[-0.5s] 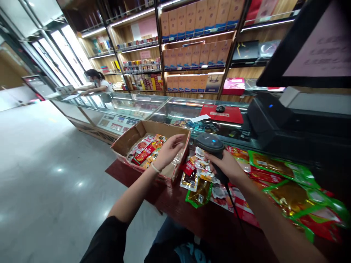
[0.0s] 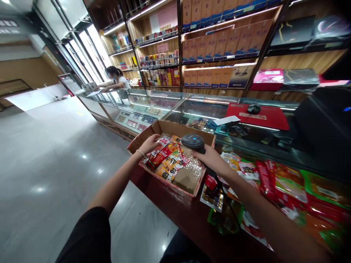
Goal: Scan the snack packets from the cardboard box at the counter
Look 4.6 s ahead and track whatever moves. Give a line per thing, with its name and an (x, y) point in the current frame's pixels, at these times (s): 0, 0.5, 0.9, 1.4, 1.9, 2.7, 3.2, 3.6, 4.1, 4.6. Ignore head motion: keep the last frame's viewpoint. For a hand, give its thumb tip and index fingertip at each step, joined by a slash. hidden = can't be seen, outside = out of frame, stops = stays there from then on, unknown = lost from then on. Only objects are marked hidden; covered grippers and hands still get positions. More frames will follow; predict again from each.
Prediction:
black barcode scanner: (195, 144) (193, 145) (197, 145) (233, 161) (270, 177) outside (336, 198) (227, 152) (196, 143) (197, 142)
long white and red snack packet: (161, 143) (162, 143) (168, 139) (183, 129) (205, 135) (262, 187) (246, 199) stops
left hand: (162, 144)/(161, 136) (165, 151)/(162, 149) (168, 136)/(168, 139) (185, 133)/(180, 133) (207, 141)/(200, 139) (275, 176)/(272, 171) (236, 152)/(234, 148) (180, 139)/(179, 136) (172, 150)/(174, 142) (181, 164)/(180, 151)
right hand: (191, 153)/(194, 152) (189, 153)/(194, 155) (193, 152)/(197, 155) (223, 171)/(221, 167) (253, 188)/(258, 190) outside (315, 206)/(309, 208) (220, 163)/(224, 165) (191, 152)/(195, 151) (193, 150)/(197, 151)

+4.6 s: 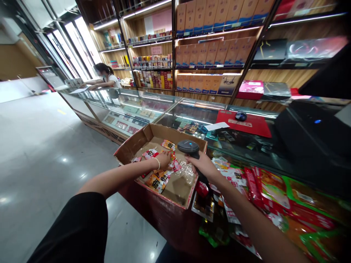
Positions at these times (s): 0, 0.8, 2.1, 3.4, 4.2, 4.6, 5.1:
black barcode scanner: (189, 149) (214, 155) outside (200, 156) (184, 156) (186, 161) (226, 167)
red-edged orange snack packet: (171, 157) (170, 144) (207, 220) stops
long red snack packet: (149, 164) (149, 164) (149, 164) (149, 164) (153, 160) (151, 157) (178, 140)
left hand: (172, 170)/(172, 156) (170, 148)/(167, 146) (286, 180)/(286, 181) (158, 150)/(157, 147) (149, 171)/(153, 160) (153, 162)/(153, 156) (180, 144)/(176, 140)
right hand: (185, 157)/(189, 158) (206, 164)/(208, 166) outside (194, 166)/(197, 167) (181, 166)/(182, 165) (184, 171)/(187, 171) (218, 180)/(219, 183)

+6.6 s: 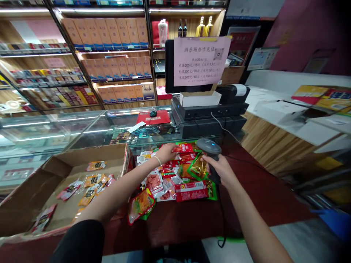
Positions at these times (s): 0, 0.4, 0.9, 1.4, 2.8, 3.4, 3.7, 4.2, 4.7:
black barcode scanner: (209, 149) (174, 150) (116, 158) (103, 163) (129, 159) (164, 157) (166, 155) (162, 157) (171, 154)
small yellow snack packet: hidden hidden (80, 216) (80, 216) (89, 165) (134, 149) (140, 147) (138, 146) (149, 157)
left hand: (176, 153)/(179, 148) (138, 152)/(141, 149) (85, 179)/(87, 177) (83, 208)/(89, 200) (87, 152)/(107, 152) (131, 142)/(139, 143) (140, 145)/(140, 144) (140, 146)/(137, 144) (149, 147)/(155, 153)
right hand: (202, 156)/(204, 158) (168, 158)/(172, 160) (111, 169)/(118, 169) (99, 175)/(106, 173) (123, 170)/(130, 172) (157, 167)/(163, 168) (159, 165)/(165, 164) (157, 167)/(162, 164) (166, 163)/(170, 163)

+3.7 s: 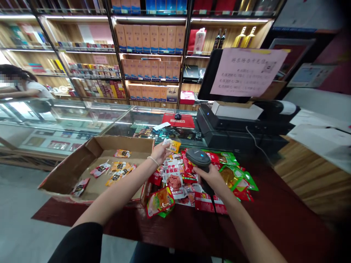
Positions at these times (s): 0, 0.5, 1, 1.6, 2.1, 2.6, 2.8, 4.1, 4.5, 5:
black barcode scanner: (199, 159) (192, 160) (202, 160) (163, 154) (133, 153) (135, 152) (136, 152) (186, 157) (200, 160) (197, 162)
small yellow snack packet: (172, 146) (169, 145) (178, 157) hidden hidden hidden hidden hidden hidden hidden
small pink snack packet: hidden hidden hidden (114, 193) (114, 193) (114, 193) (115, 182) (162, 149) (171, 144) (173, 148)
left hand: (170, 143)/(170, 143) (169, 145)/(166, 142) (177, 147)/(182, 155) (132, 154)/(132, 154) (117, 176)/(117, 173) (117, 195)/(118, 184) (120, 180)/(118, 173) (161, 138)/(168, 141) (173, 145)/(174, 145) (174, 149)/(175, 146)
right hand: (192, 168)/(195, 168) (188, 169)/(190, 167) (197, 167)/(200, 168) (158, 163)/(163, 164) (130, 162)/(135, 160) (131, 161)/(137, 160) (132, 161)/(137, 160) (180, 164)/(183, 168) (194, 167)/(197, 169) (192, 170)/(195, 168)

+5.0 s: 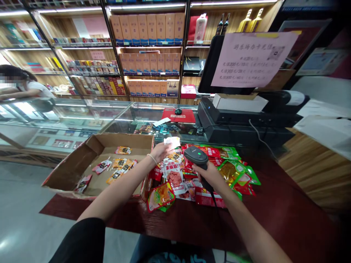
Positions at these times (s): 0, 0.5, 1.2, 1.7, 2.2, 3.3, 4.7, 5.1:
black barcode scanner: (196, 158) (199, 155) (141, 150) (131, 154) (131, 152) (178, 153) (217, 153) (162, 149)
small pink snack packet: (172, 143) (176, 152) hidden hidden hidden hidden hidden hidden
small pink snack packet: (102, 167) (102, 167) (102, 167) (103, 164) (105, 159) (152, 140) (182, 150) hidden
left hand: (173, 145)/(175, 142) (180, 154)/(182, 152) (105, 152)/(106, 150) (100, 173)/(104, 164) (105, 162)/(102, 162) (151, 141)/(147, 141) (176, 151)/(179, 149) (129, 157)/(129, 154)
right hand: (192, 166)/(194, 163) (194, 162)/(198, 165) (138, 161)/(143, 160) (130, 163)/(135, 163) (130, 162)/(134, 161) (174, 163)/(178, 161) (210, 161)/(211, 163) (156, 159)/(162, 161)

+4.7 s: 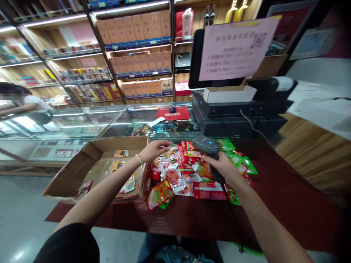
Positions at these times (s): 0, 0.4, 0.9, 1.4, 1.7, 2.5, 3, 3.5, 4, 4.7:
black barcode scanner: (207, 147) (153, 149) (129, 154) (128, 154) (129, 153) (152, 150) (201, 149) (239, 155) (232, 154) (147, 151)
small yellow snack packet: (115, 180) (115, 180) (115, 180) (116, 179) (112, 163) (135, 143) (178, 146) (208, 163) (203, 165) (203, 165)
left hand: (169, 149)/(172, 147) (124, 160)/(125, 157) (111, 177)/(111, 173) (117, 181)/(113, 180) (112, 164)/(110, 165) (133, 140)/(133, 138) (178, 145)/(176, 145) (207, 162)/(210, 157) (203, 160)/(206, 155) (118, 169)/(118, 165)
right hand: (200, 156)/(203, 158) (149, 160)/(155, 160) (124, 164)/(130, 161) (124, 164)/(130, 162) (126, 162)/(131, 163) (149, 162)/(154, 160) (196, 157)/(199, 158) (232, 160)/(231, 162) (224, 160)/(224, 159) (142, 161)/(148, 163)

